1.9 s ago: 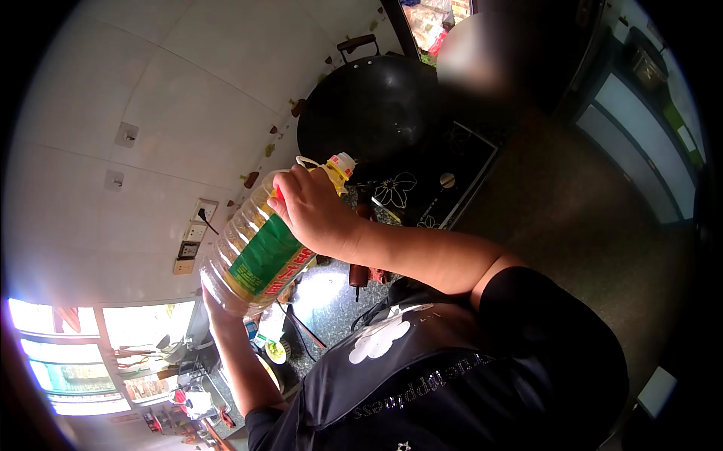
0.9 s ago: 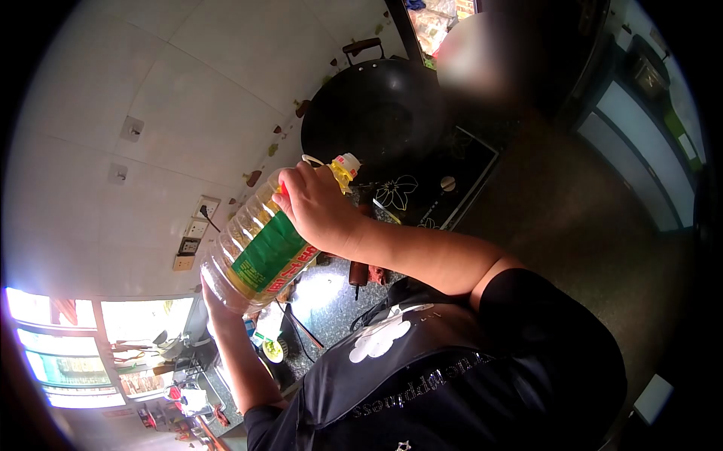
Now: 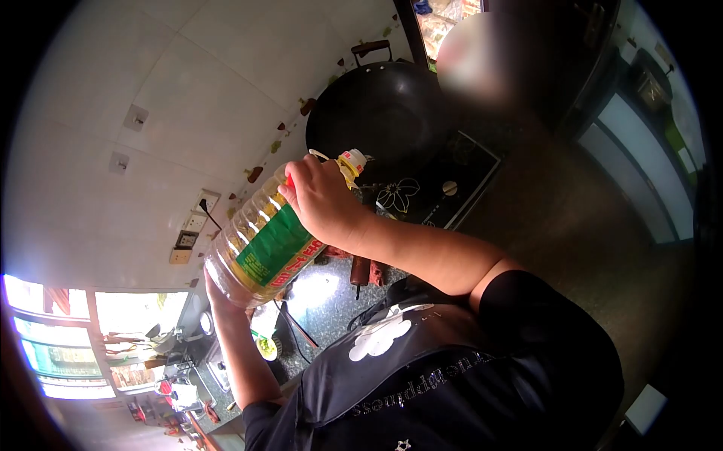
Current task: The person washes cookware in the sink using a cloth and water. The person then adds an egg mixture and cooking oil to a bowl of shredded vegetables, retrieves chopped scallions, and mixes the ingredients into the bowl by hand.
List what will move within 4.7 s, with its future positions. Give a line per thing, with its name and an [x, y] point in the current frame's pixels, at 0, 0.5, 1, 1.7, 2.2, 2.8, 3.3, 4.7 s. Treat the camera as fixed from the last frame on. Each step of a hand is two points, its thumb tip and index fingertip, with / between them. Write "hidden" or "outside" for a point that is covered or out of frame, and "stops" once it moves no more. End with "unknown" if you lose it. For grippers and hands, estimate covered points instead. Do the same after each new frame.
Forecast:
large cooking oil bottle with green label: [276, 238] [279, 233] [295, 216] [292, 324] [319, 309] [327, 301] [319, 317] [196, 319]
red bottle cap: [289, 182] [288, 178] hidden hidden [259, 342] [274, 323] [278, 319] [165, 311]
left hand: [205, 259]/[230, 240] [214, 257]/[237, 239] [248, 258]/[257, 238] [314, 338]/[316, 339] [305, 345]/[308, 341] [314, 349]/[316, 344] [345, 368]/[346, 366] [283, 405]/[280, 403]
right hand: [288, 189]/[293, 176] [282, 185]/[291, 175] [215, 142]/[230, 142] [204, 329]/[217, 332] [250, 364]/[238, 358] [262, 351]/[256, 327] [294, 366]/[295, 352] [160, 319]/[162, 318]

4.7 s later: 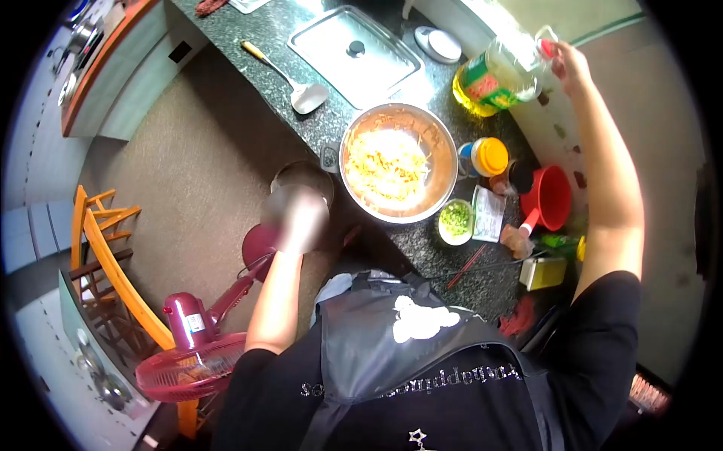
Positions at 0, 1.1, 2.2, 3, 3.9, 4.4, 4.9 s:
steel bowl of shredded vegetables: [398, 162] [413, 198] [521, 330] [519, 335] stops
red cloth: [519, 317] [507, 315] hidden [478, 281] stops
left hand: [318, 206]/[318, 195] [348, 218]/[343, 210] [497, 324]/[497, 317] [498, 315]/[483, 310] [482, 326]/[480, 325] [468, 322]/[466, 323] [486, 334]/[484, 328]
right hand: [553, 41]/[551, 44] [491, 315]/[504, 309] [484, 339]/[495, 331] [499, 364]/[497, 362] [507, 338]/[507, 328] [499, 342]/[503, 336] [509, 310]/[510, 306]

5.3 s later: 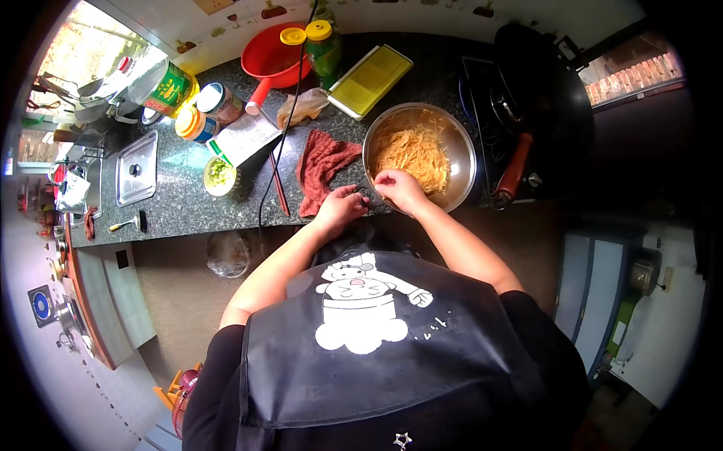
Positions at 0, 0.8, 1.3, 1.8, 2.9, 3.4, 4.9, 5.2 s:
steel bowl of chopped scallions: hidden hidden hidden outside outside outside [412, 427] [405, 358]
left hand: [359, 194]/[361, 187] [277, 195]/[280, 192] [228, 207]/[225, 201] [228, 262]/[222, 259] [370, 442]/[370, 439] [405, 422]/[409, 420] [383, 410]/[390, 393] [365, 349]/[368, 332]
right hand: [376, 188]/[377, 185] [401, 159]/[403, 152] [417, 170]/[422, 133] [257, 180]/[228, 138] [307, 449]/[296, 450] outside [422, 416]/[427, 411] [432, 342]/[443, 328]

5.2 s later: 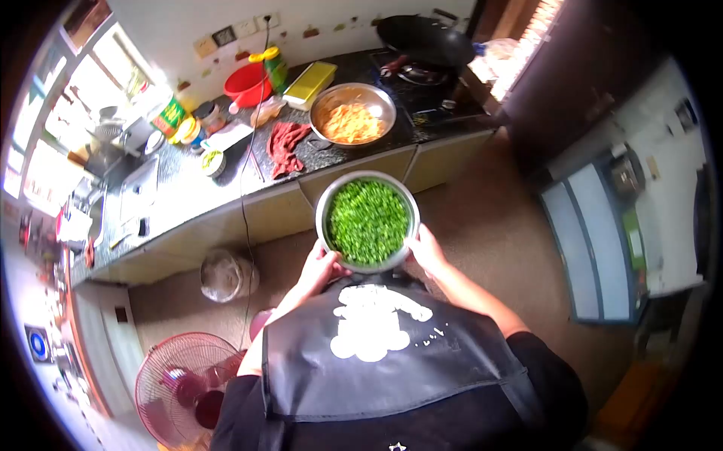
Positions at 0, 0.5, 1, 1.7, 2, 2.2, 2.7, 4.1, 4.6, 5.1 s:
steel bowl of chopped scallions: [367, 221] [337, 153] [322, 140] [299, 157] [313, 134] [323, 124] [307, 138] [288, 160] [276, 170] [305, 148]
left hand: [338, 255]/[338, 240] [327, 176]/[321, 168] [310, 160]/[307, 157] [287, 170]/[283, 167] [302, 148]/[298, 144] [309, 141]/[305, 137] [295, 149]/[291, 145] [280, 173]/[276, 171] [270, 180]/[272, 182] [292, 163]/[288, 159]
right hand: [406, 238]/[411, 222] [346, 172]/[320, 149] [331, 112]/[325, 103] [346, 92]/[344, 89] [320, 123]/[310, 102] [316, 136]/[304, 118] [340, 93]/[339, 94] [340, 90]/[339, 93] [346, 101]/[348, 101] [316, 142]/[303, 137]

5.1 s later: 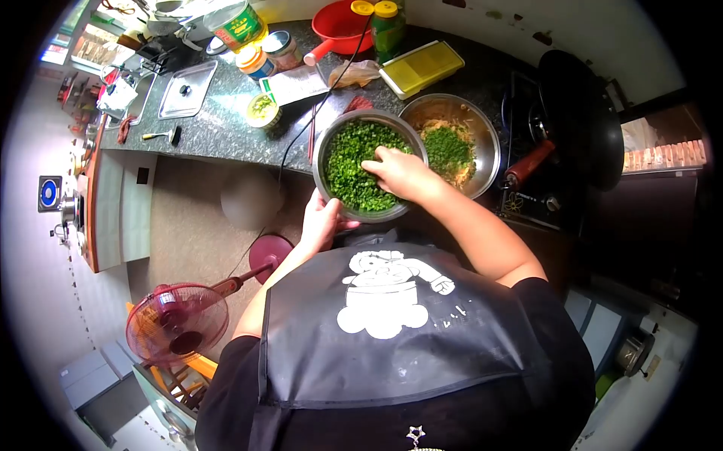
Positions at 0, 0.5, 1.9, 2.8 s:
steel bowl of chopped scallions: [369, 166] [368, 166] [274, 182] [211, 125]
left hand: [338, 198]/[338, 185] [337, 202]/[337, 187] [268, 226]/[265, 218] [213, 146]/[216, 143]
right hand: [381, 181]/[369, 164] [427, 124]/[427, 119] [462, 145]/[453, 127] [448, 138]/[445, 114]

